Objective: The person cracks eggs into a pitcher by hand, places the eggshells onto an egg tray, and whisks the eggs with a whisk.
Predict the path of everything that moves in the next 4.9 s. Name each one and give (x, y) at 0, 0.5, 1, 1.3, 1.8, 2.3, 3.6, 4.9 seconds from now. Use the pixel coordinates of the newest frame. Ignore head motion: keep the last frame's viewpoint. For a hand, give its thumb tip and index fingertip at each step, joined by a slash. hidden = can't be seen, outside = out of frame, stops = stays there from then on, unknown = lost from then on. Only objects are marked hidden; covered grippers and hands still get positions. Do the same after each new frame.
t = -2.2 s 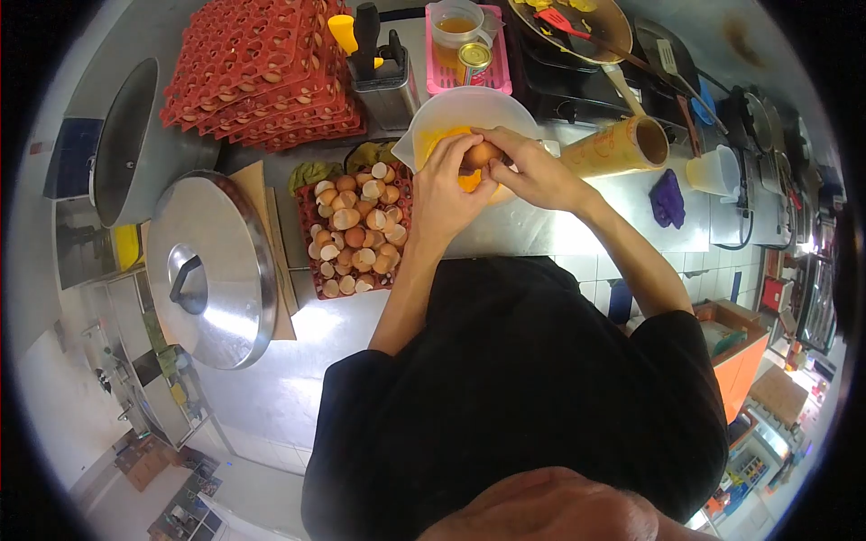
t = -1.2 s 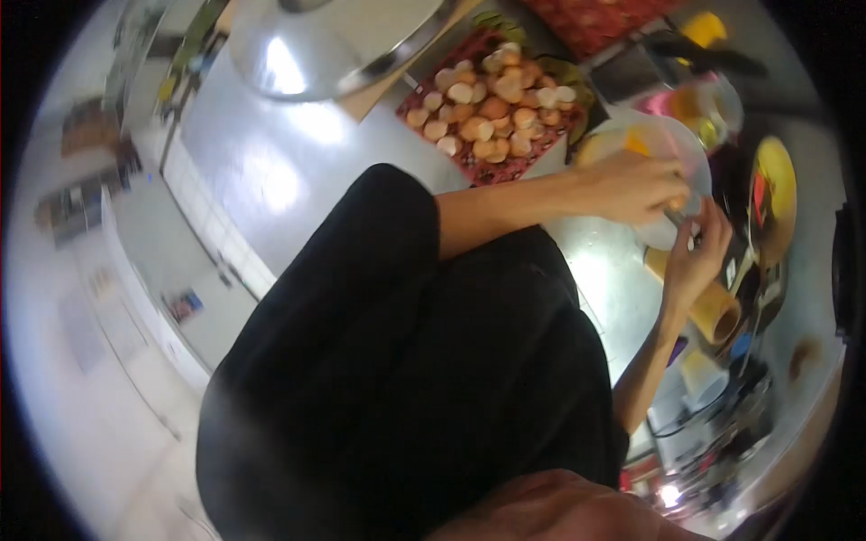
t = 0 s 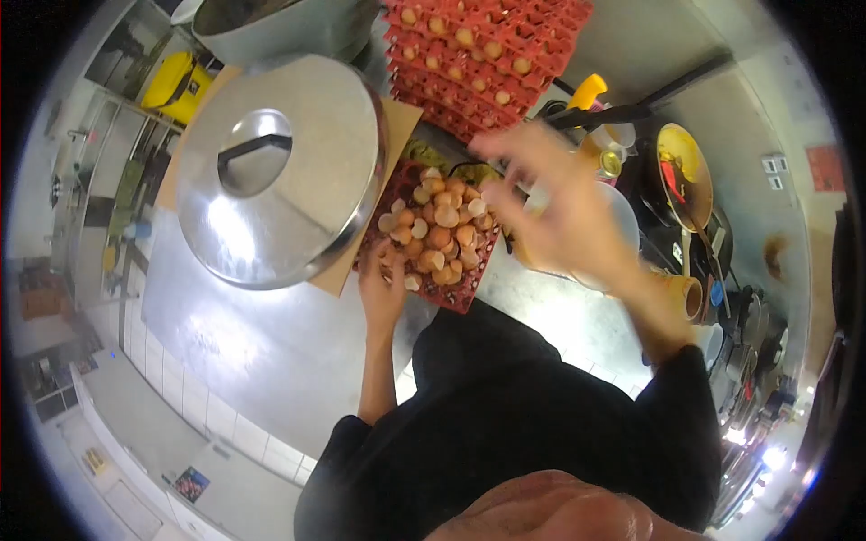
red plastic egg tray: (490, 19) (488, 3) outside (425, 152) (364, 387) (325, 329) stops
brown egg: hidden hidden hidden hidden hidden hidden (662, 259) (630, 250)
brown egg: hidden hidden hidden hidden hidden hidden (493, 21) (606, 257)
left hand: (399, 257)/(390, 242) (442, 259)/(436, 240) (437, 297)/(429, 275) (460, 349)/(446, 331) (372, 447)/(373, 429) (355, 381)/(331, 379) (493, 49)/(512, 27) (624, 265)/(637, 237)
right hand: (490, 184)/(482, 141) (575, 13)/(580, 24) outside (703, 76)/(665, 56) (409, 386)/(409, 377) (478, 345)/(467, 321) (664, 257)/(656, 237) (627, 253)/(629, 237)

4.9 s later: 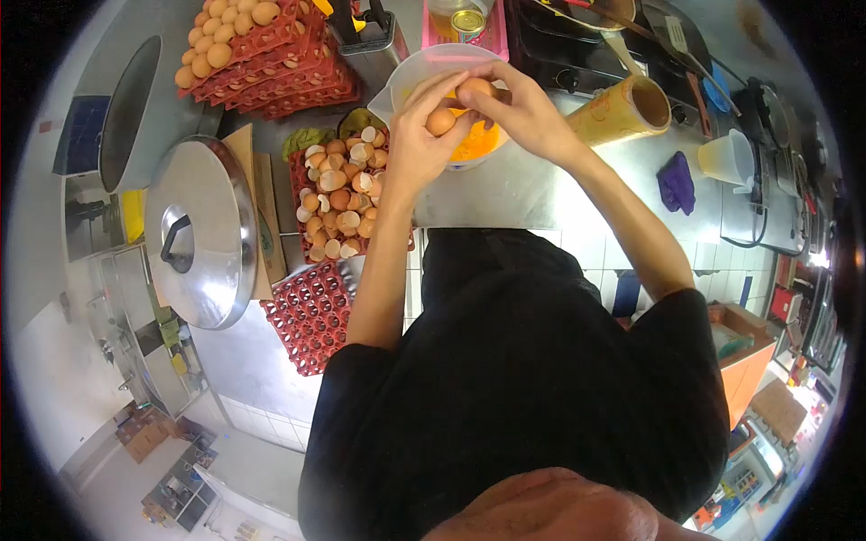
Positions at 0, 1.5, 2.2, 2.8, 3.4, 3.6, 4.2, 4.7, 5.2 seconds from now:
brown egg: (475, 92) (347, 204) (315, 290) stops
brown egg: (440, 122) (349, 250) (351, 347) (516, 145) (509, 118) (479, 106) (440, 104) (404, 152) (371, 203)
left hand: (475, 114)/(465, 73) (340, 248)/(344, 234) (325, 358)/(330, 347) (457, 199)/(434, 163) (488, 136)/(475, 103) (477, 126)/(468, 91) (453, 116)/(431, 92) (430, 118)/(427, 90) (361, 235)/(342, 221)
right hand: (467, 99)/(469, 80) (355, 232)/(332, 202) (340, 314)/(316, 302) (493, 167)/(494, 129) (501, 132)/(497, 97) (473, 118)/(462, 103) (458, 111)/(430, 92) (483, 82)/(449, 60) (376, 227)/(343, 212)

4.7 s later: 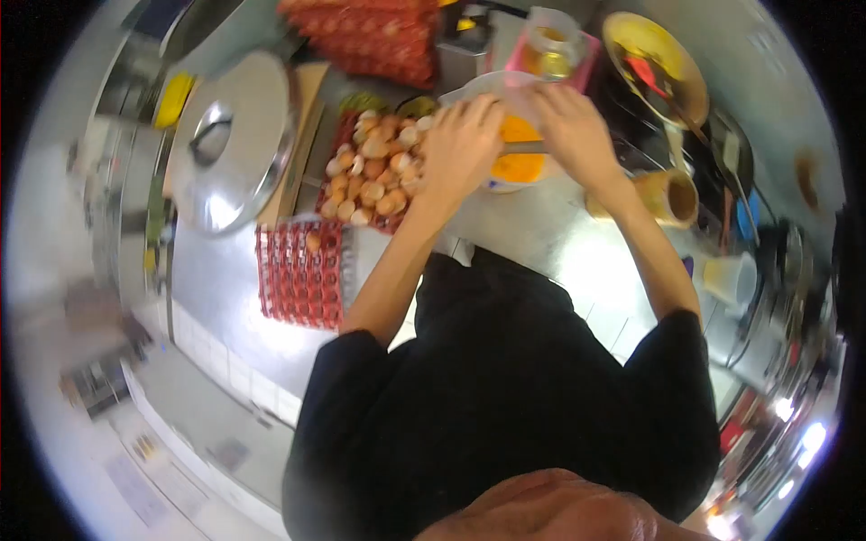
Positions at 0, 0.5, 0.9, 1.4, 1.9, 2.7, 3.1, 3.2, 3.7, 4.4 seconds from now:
brown egg: (455, 150) (406, 181) (310, 259) stops
brown egg: hidden hidden hidden outside outside (561, 160) (561, 169) (562, 171) (517, 123) (512, 105)
brown egg: hidden hidden hidden hidden hidden (243, 11) (430, 126) (468, 143) (485, 135) hidden
left hand: (492, 130)/(501, 105) (386, 203)/(375, 184) (304, 271)/(302, 263) (320, 262)/(307, 251) (280, 65)/(268, 53) (238, 10)/(254, 1) (417, 88)/(435, 107) (470, 107)/(477, 124) (512, 137)/(516, 104) (495, 123)/(504, 97)
right hand: (549, 120)/(529, 89) (404, 202)/(381, 176) (307, 270)/(288, 256) (309, 1)/outside (302, 0)/outside (555, 176)/(562, 145) (552, 178)/(562, 148) (551, 178)/(561, 149) (516, 134)/(510, 115) (537, 123)/(528, 90)

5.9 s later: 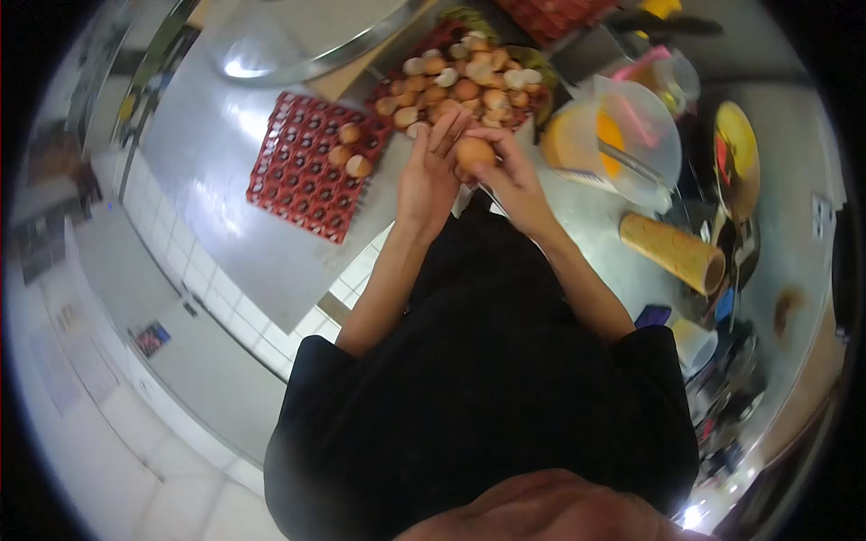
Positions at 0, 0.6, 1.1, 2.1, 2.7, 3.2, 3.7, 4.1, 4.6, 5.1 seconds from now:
brown egg: (474, 154) (674, 216) (661, 201) (668, 205) (659, 160) (652, 147) (647, 145) (651, 145) (663, 143) (316, 176)
left hand: (417, 125)/(456, 109) (581, 117)/(604, 123) (650, 198)/(659, 175) (645, 170)/(650, 161) (649, 171)/(668, 147) (642, 167)/(663, 138) (638, 163)/(656, 135) (640, 149)/(663, 133) (663, 154)/(659, 128) (325, 186)/(314, 172)
right hand: (474, 169)/(471, 136) (686, 215)/(670, 189) (678, 206)/(661, 181) (660, 205)/(672, 189) (659, 168)/(652, 148) (645, 162)/(644, 137) (641, 159)/(639, 134) (650, 157)/(659, 131) (649, 155)/(663, 128) (325, 187)/(310, 168)

